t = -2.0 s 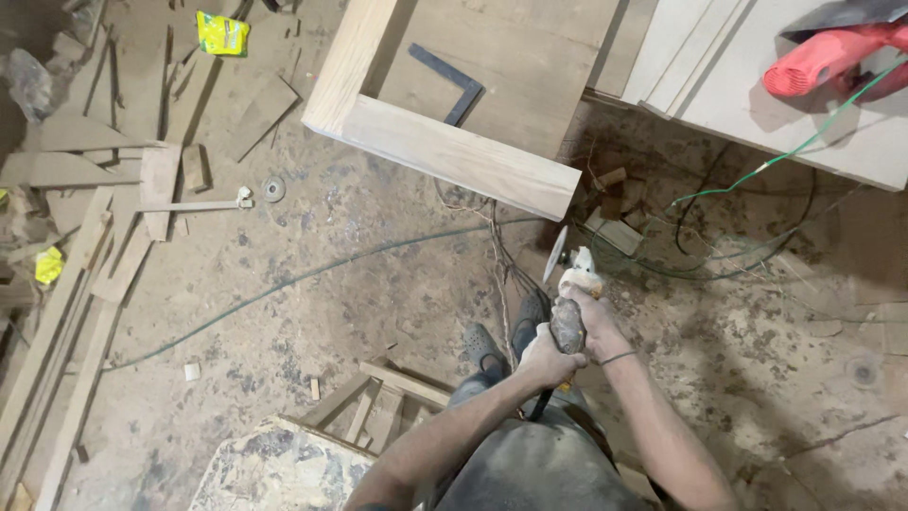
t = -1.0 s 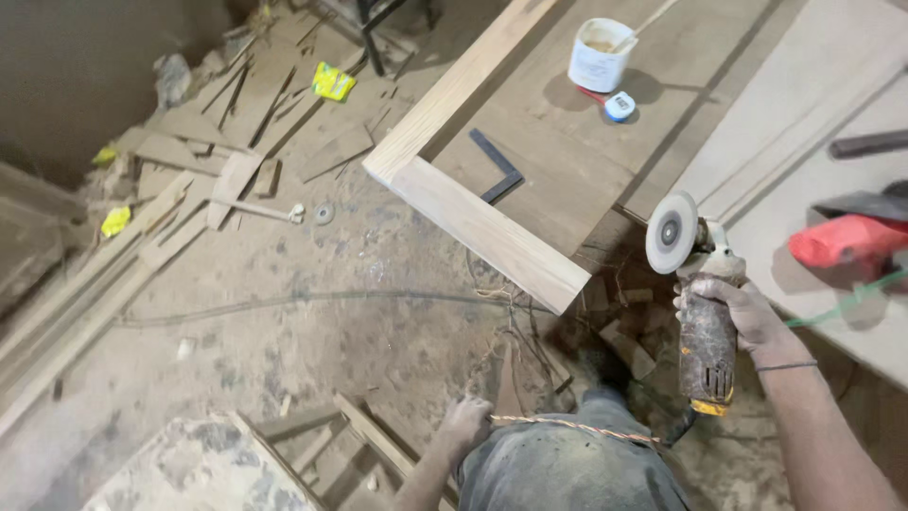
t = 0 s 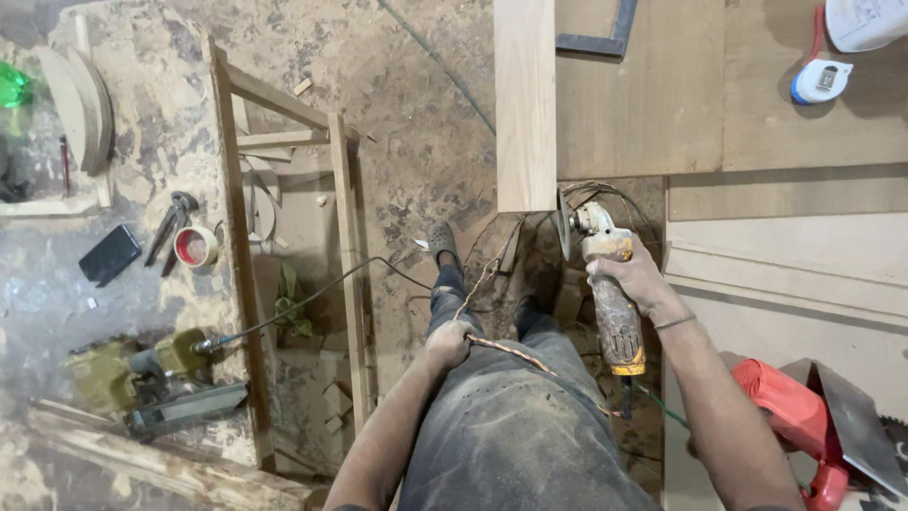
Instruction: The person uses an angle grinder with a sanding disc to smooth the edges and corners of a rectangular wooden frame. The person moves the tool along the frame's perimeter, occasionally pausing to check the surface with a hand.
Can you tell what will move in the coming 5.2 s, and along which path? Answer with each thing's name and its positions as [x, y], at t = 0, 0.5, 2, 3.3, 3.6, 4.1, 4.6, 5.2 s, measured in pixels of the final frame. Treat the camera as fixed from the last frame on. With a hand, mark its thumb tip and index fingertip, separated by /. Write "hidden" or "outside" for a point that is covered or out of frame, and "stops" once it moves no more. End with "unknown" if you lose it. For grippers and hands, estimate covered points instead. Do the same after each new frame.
orange angle grinder with sanding disc: [610, 277] [608, 271] [603, 297] [607, 268] [605, 268] [601, 292] [603, 272] [606, 267]
right hand: [591, 266]/[600, 244] [591, 262]/[598, 242] [585, 289]/[594, 269] [589, 260]/[589, 245] [589, 263]/[587, 249] [584, 284]/[588, 263] [584, 265]/[587, 246] [590, 260]/[598, 238]

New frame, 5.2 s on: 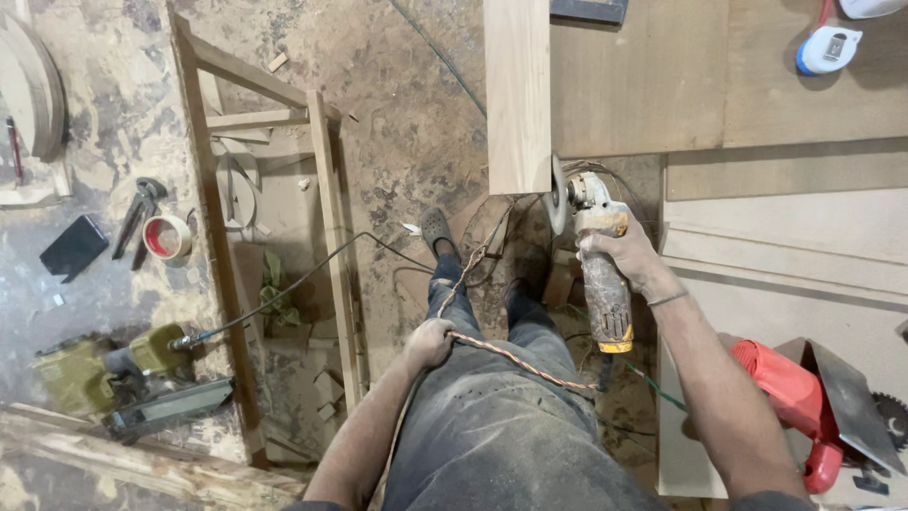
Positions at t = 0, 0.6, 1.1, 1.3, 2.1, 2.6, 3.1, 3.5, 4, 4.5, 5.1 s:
orange angle grinder with sanding disc: [602, 250] [596, 276] [596, 273] [599, 265] [603, 275] [599, 270] [653, 266] [658, 244] [562, 284] [589, 283] [492, 120]
twisted power cord: [494, 349] [490, 347] [488, 347] [489, 346] [494, 345] [489, 342] [523, 278] [452, 234] stops
left hand: [453, 332]/[455, 331] [455, 329]/[455, 326] [453, 331]/[455, 330] [452, 333]/[455, 333] [454, 328]/[456, 327] [453, 330]/[454, 329] [499, 306]/[495, 298] [559, 331]/[582, 277] [478, 344]/[505, 291] [507, 347]/[523, 297] [425, 174]/[438, 150]
right hand: [585, 243]/[593, 220] [578, 268]/[591, 242] [580, 264]/[592, 238] [581, 258]/[589, 235] [587, 268]/[588, 251] [585, 264]/[593, 239] [652, 253]/[651, 230] [671, 227]/[681, 207] [550, 272]/[570, 262] [558, 274]/[567, 269] [471, 111]/[478, 124]

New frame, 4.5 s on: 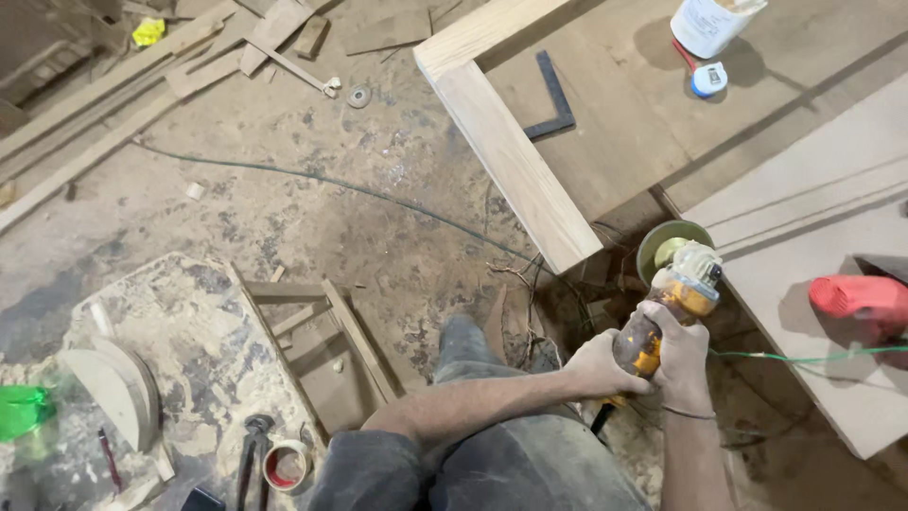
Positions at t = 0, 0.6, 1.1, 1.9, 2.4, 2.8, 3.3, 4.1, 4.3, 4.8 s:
orange angle grinder with sanding disc: [677, 301] [518, 224] [457, 130] [448, 117] [454, 115] [453, 110] [488, 169] [504, 190] [545, 265] [525, 245]
left hand: [650, 391]/[624, 345] [495, 286]/[486, 266] [447, 181]/[448, 167] [431, 167]/[438, 158] [430, 167]/[439, 157] [433, 162]/[440, 153] [446, 217]/[456, 208] [475, 247]/[481, 234] [493, 314]/[499, 303] [472, 287]/[480, 280]
right hand: [648, 307]/[650, 300] [497, 226]/[505, 233] [437, 129]/[451, 140] [427, 118]/[446, 131] [433, 115]/[450, 128] [433, 114]/[448, 128] [467, 168]/[477, 180] [484, 194]/[496, 204] [528, 257]/[538, 267] [513, 234]/[524, 242]

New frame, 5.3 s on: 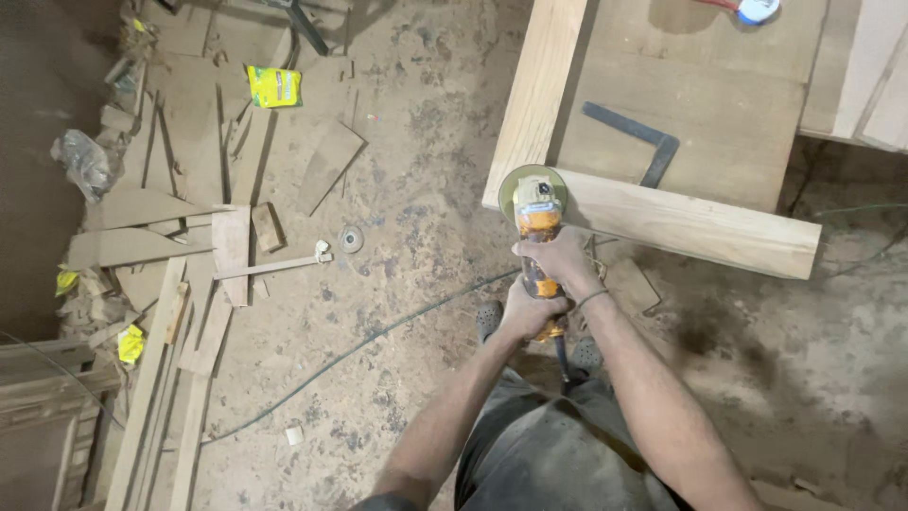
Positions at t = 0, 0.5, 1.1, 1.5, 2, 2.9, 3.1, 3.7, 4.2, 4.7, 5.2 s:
orange angle grinder with sanding disc: [539, 234] [640, 273] [797, 303] [701, 259] [835, 331] [822, 346] [775, 326] [763, 289] [744, 326] [777, 322] [589, 252]
left hand: [569, 300]/[557, 281] [676, 349]/[661, 335] [779, 385]/[764, 369] [720, 336]/[709, 313] [783, 394]/[790, 368] [781, 425]/[776, 404] [754, 409]/[752, 372] [733, 364]/[734, 336] [703, 396]/[711, 371] [736, 399]/[740, 377] [602, 326]/[599, 308]
right hand: [517, 248]/[529, 242] [617, 285]/[622, 279] [766, 299]/[772, 296] [676, 268]/[685, 267] [807, 312]/[811, 315] [791, 337]/[793, 335] [745, 323]/[749, 320] [745, 281]/[752, 279] [716, 317]/[717, 318] [753, 313]/[756, 313] [564, 263]/[575, 257]

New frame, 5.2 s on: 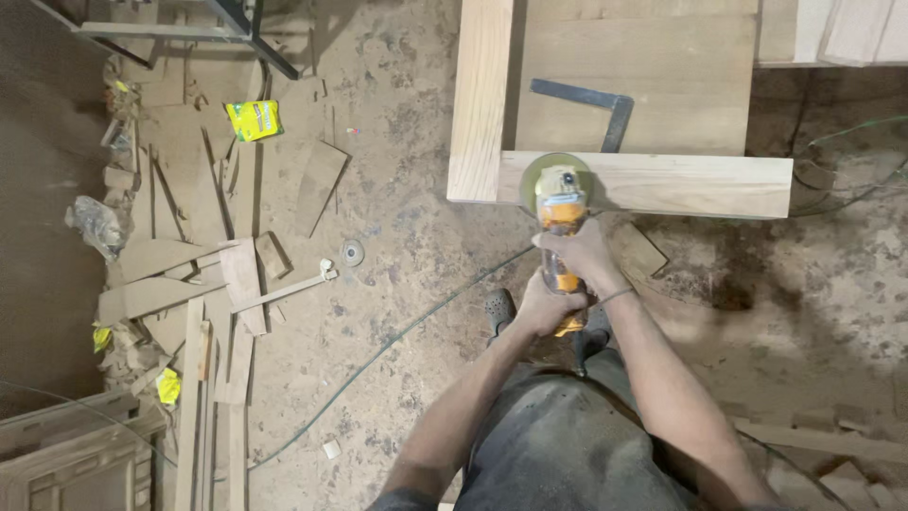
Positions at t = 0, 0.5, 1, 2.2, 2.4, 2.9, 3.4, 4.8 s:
orange angle grinder with sanding disc: [562, 227] [598, 216] [836, 237] [870, 288] [893, 254] outside [818, 230] [856, 144]
left hand: [587, 299]/[582, 281] [625, 287]/[618, 269] [805, 322]/[801, 294] [830, 379]/[787, 325] [863, 350]/[813, 298] outside/[896, 196] [906, 235]/[863, 227] outside/[872, 171]
right hand: [539, 243]/[550, 234] [574, 225]/[585, 219] [804, 235]/[811, 230] [837, 284]/[842, 280] [860, 252]/[869, 239] [897, 163]/[889, 138] [863, 256]/[827, 229] [857, 177]/[844, 164]

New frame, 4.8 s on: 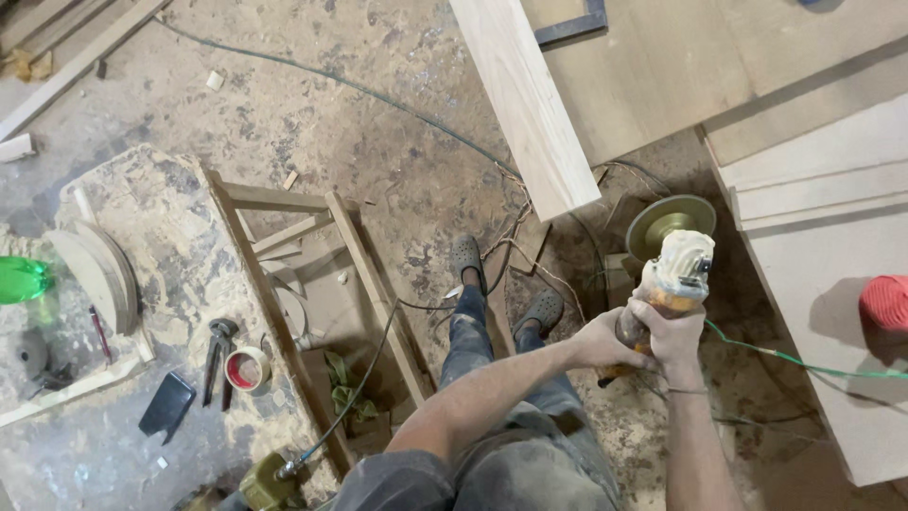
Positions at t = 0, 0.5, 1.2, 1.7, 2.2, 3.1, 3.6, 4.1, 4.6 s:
orange angle grinder with sanding disc: [670, 288] [628, 295] [625, 280] [609, 280] [611, 296] [568, 296] [547, 310] [598, 312] [579, 312]
left hand: [651, 363]/[653, 322] [629, 374]/[592, 328] [631, 370]/[586, 310] [616, 363]/[578, 313] [620, 373]/[595, 346] [582, 369]/[540, 343] [558, 377]/[535, 364] [584, 389]/[567, 370] [531, 360]/[525, 322]
right hand: [636, 304]/[645, 289] [616, 298]/[611, 288] [620, 281]/[609, 276] [602, 273]/[591, 272] [614, 291]/[593, 287] [567, 288]/[550, 290] [542, 297]/[530, 301] [600, 296]/[586, 293] [596, 301]/[581, 289]

